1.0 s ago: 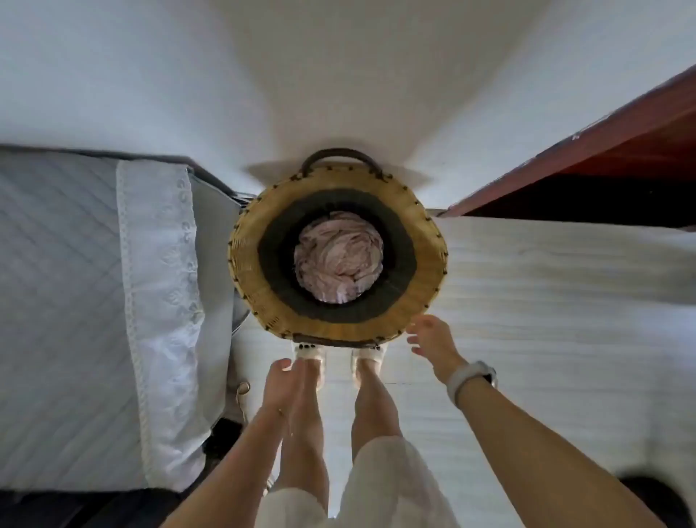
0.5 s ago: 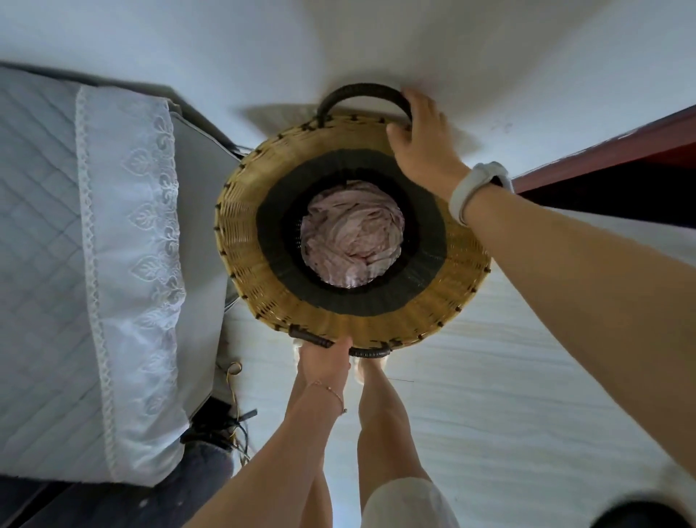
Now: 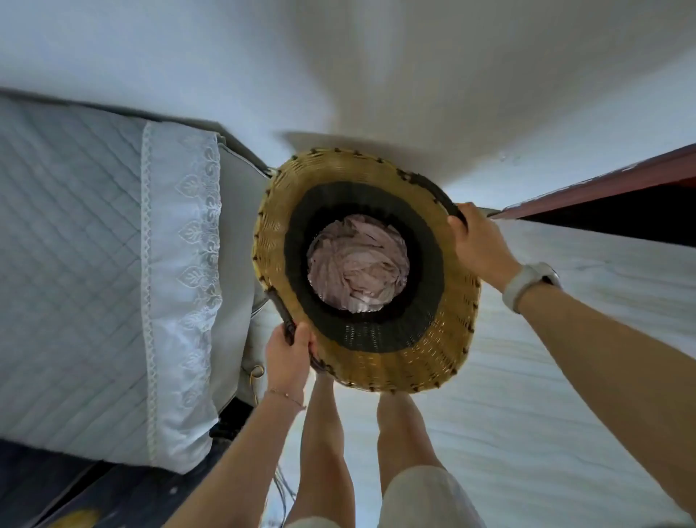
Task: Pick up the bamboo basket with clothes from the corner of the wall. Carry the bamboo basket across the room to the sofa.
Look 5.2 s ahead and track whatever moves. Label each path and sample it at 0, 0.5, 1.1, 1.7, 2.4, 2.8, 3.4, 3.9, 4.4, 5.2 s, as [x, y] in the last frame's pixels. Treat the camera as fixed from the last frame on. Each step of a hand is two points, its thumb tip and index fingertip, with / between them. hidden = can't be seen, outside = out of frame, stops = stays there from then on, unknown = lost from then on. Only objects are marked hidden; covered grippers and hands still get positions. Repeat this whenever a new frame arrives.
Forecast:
woven bamboo basket with pink clothes: [364, 269] [368, 326] outside outside outside outside outside outside outside outside
left hand: [303, 323]/[310, 334] [257, 258]/[260, 297] outside outside outside outside outside outside outside outside
right hand: [450, 213]/[451, 214] [544, 338]/[513, 351] outside outside outside outside outside outside outside outside

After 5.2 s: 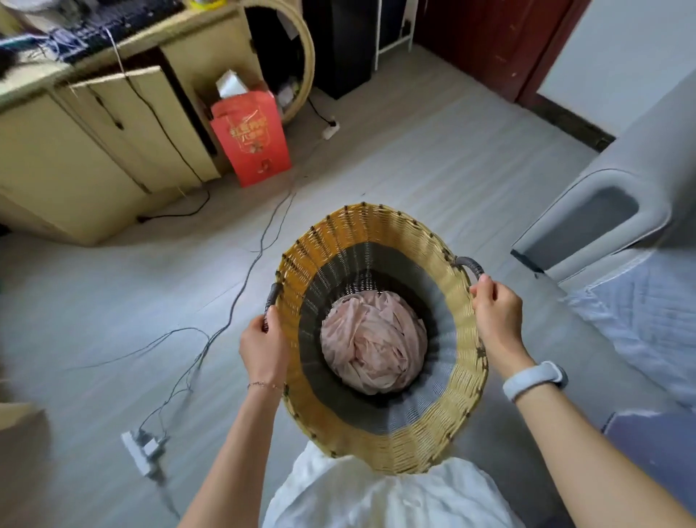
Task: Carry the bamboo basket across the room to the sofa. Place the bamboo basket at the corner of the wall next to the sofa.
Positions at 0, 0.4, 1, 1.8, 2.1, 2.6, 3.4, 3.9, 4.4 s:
woven bamboo basket with pink clothes: [378, 339] [424, 198] [509, 73] outside outside outside [600, 45] [592, 62] [595, 69]
left hand: [270, 309]/[280, 335] [359, 144]/[362, 164] [456, 33]/[459, 46] outside outside outside [575, 25]/[569, 35] [590, 40]/[590, 35] [573, 55]/[564, 48]
right hand: [483, 277]/[465, 293] [533, 173]/[513, 189] [592, 70]/[572, 89] outside/[609, 9] outside/[633, 10] outside [641, 61]/[634, 70] [633, 65]/[640, 67] [620, 54]/[618, 52]

